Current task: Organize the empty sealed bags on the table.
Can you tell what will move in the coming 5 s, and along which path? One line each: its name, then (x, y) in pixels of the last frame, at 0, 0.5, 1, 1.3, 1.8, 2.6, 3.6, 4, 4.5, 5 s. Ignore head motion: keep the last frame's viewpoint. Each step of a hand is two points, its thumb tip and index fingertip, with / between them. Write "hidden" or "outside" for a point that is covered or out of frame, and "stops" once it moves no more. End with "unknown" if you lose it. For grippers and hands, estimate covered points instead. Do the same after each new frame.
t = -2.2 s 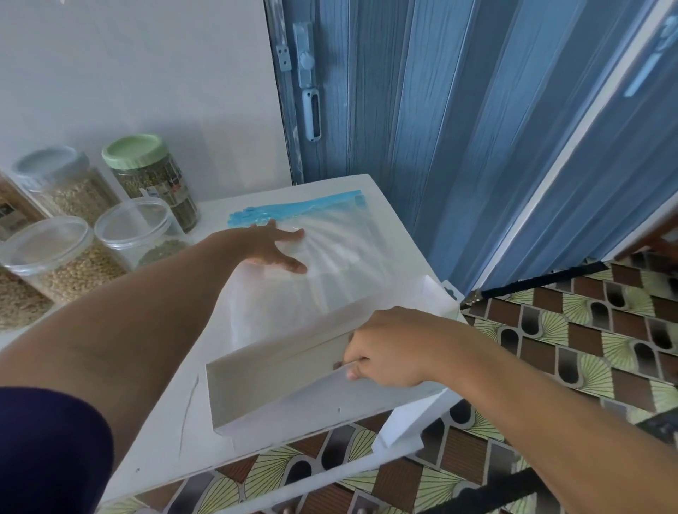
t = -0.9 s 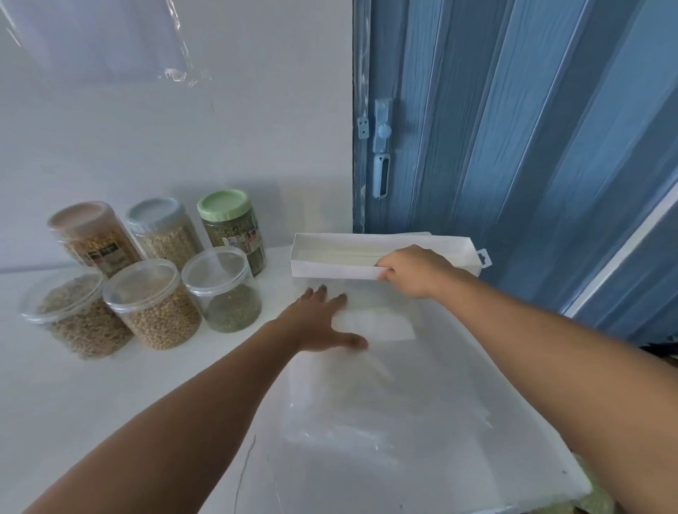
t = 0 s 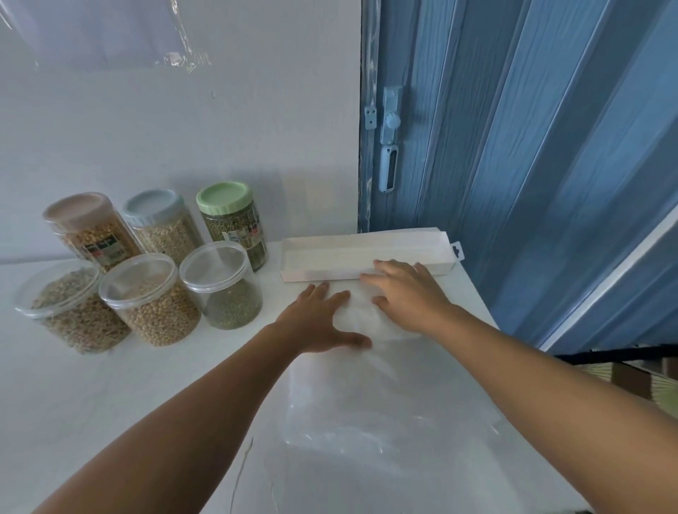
long white cardboard box: (367, 256) (367, 246) (356, 235) stops
stack of clear zip bags with blue seals: (376, 355) (376, 355) (376, 355) (376, 355) (376, 355) (376, 355) (383, 356) (376, 337) (372, 330) (376, 327)
left hand: (371, 340)/(347, 287) (370, 343)/(348, 289) (370, 343)/(348, 288) (369, 341)/(346, 287) (354, 320)/(342, 288) (368, 470)/(374, 412) (374, 459)/(376, 368) (330, 373)/(343, 309) (329, 349)/(318, 306) (350, 333)/(338, 284)
right hand: (375, 292)/(359, 270) (392, 258)/(372, 254) (379, 247)/(363, 245) (374, 268)/(369, 251) (404, 318)/(399, 292) (395, 411)/(391, 349) (432, 399)/(387, 369) (420, 372)/(421, 280) (409, 346)/(421, 275) (407, 351)/(420, 285)

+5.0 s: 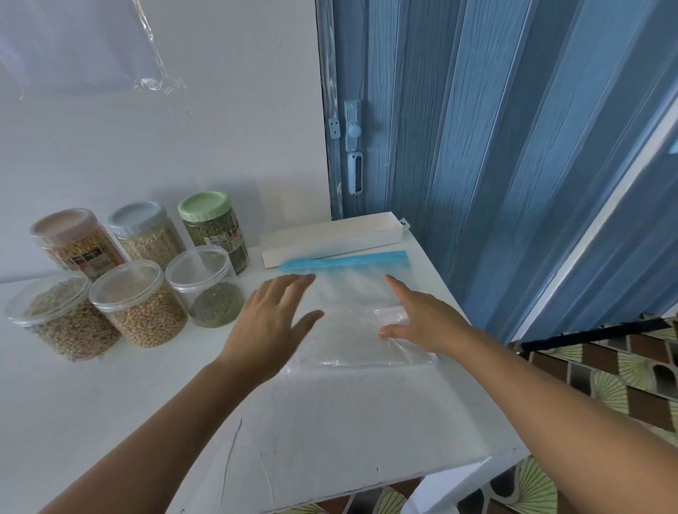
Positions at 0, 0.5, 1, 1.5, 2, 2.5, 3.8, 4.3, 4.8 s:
stack of clear zip bags with blue seals: (350, 313) (347, 311) (348, 310) (348, 312) (347, 312) (343, 299) (344, 298) (337, 312) (339, 311)
left hand: (324, 315)/(312, 274) (339, 362)/(343, 316) (338, 359)/(341, 313) (341, 367)/(347, 311) (340, 346)/(332, 346) (306, 335)/(329, 329) (328, 293)/(320, 258) (331, 316)/(323, 280) (332, 327)/(334, 293)
right hand: (379, 332)/(388, 274) (360, 345)/(360, 301) (361, 346)/(361, 304) (360, 351)/(362, 308) (363, 368)/(357, 314) (383, 326)/(391, 341) (361, 280)/(372, 243) (344, 309)/(352, 276) (345, 338)/(342, 296)

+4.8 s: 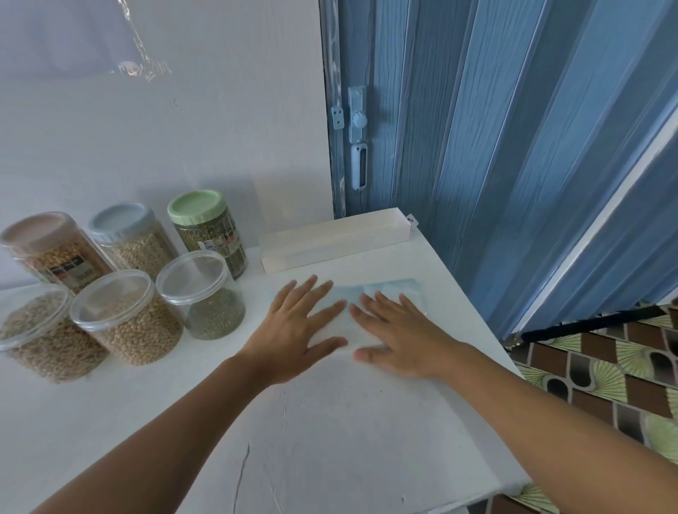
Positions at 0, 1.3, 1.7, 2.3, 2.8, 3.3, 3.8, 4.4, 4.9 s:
stack of clear zip bags with blue seals: (345, 316) (344, 308) (346, 301) (342, 307) (346, 306) (347, 307) (346, 308) (342, 303) (350, 305)
left hand: (343, 338)/(343, 300) (323, 305)/(324, 304) (324, 296)/(323, 244) (319, 294)/(321, 259) (330, 316)/(339, 287) (327, 309)/(338, 289) (327, 306)/(337, 288) (297, 304)/(266, 284) (308, 308)/(261, 290)
right hand: (357, 349)/(351, 302) (374, 304)/(373, 297) (373, 304)/(373, 261) (373, 314)/(352, 292) (368, 318)/(355, 291) (371, 309)/(355, 290) (372, 309)/(356, 290) (388, 288)/(369, 278) (397, 297)/(435, 258)

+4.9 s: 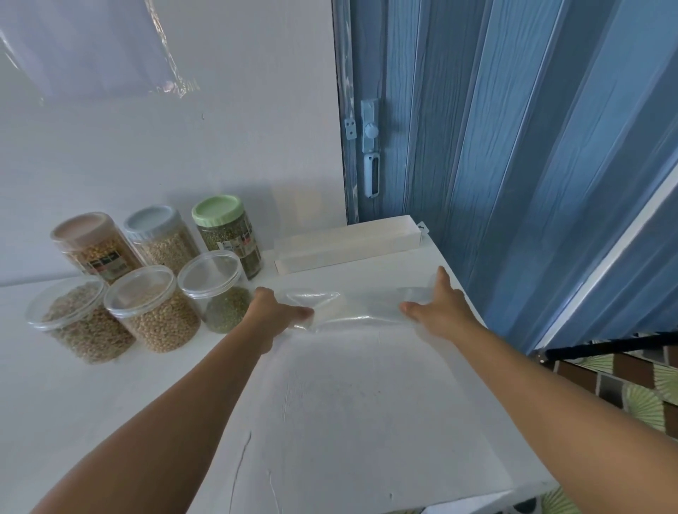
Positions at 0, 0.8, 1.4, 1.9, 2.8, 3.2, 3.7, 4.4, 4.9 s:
stack of clear zip bags with blue seals: (355, 307) (348, 236) (343, 220) (348, 236) (358, 244) (359, 250) (359, 253) (357, 257) (360, 252)
left hand: (314, 308)/(272, 290) (298, 248)/(271, 221) (296, 214)/(266, 202) (304, 236)/(274, 227) (316, 248)/(287, 238) (319, 255)/(289, 245) (322, 256)/(294, 240) (328, 263)/(331, 255) (347, 265)/(346, 248)
right hand: (401, 302)/(442, 265) (408, 229)/(434, 209) (391, 209)/(426, 191) (384, 220)/(412, 197) (397, 229)/(425, 205) (397, 235)/(425, 207) (396, 243)/(423, 207) (379, 253)/(372, 244) (382, 251)/(375, 242)

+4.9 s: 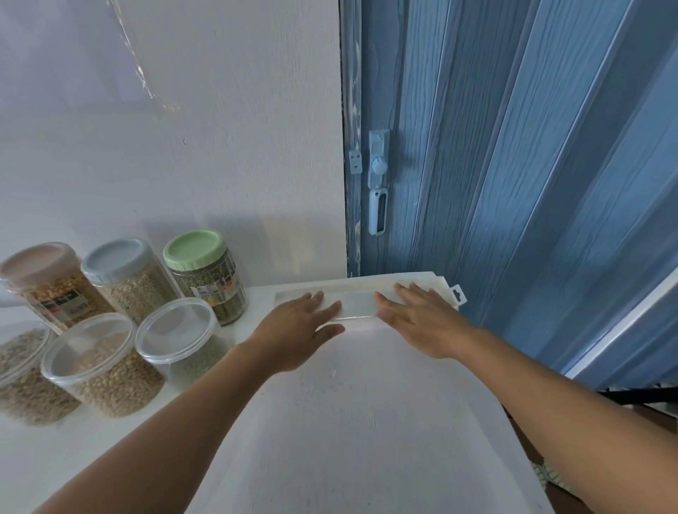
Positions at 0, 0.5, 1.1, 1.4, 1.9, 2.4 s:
left hand: (341, 325)/(343, 298) (342, 320)/(339, 304) (318, 314)/(322, 300) (315, 319)/(325, 307) (330, 319)/(329, 308) (331, 316)/(329, 305)
right hand: (383, 308)/(377, 291) (375, 303)/(376, 291) (387, 298)/(389, 289) (388, 295)/(395, 289) (380, 305)/(372, 293) (379, 309)/(373, 291)

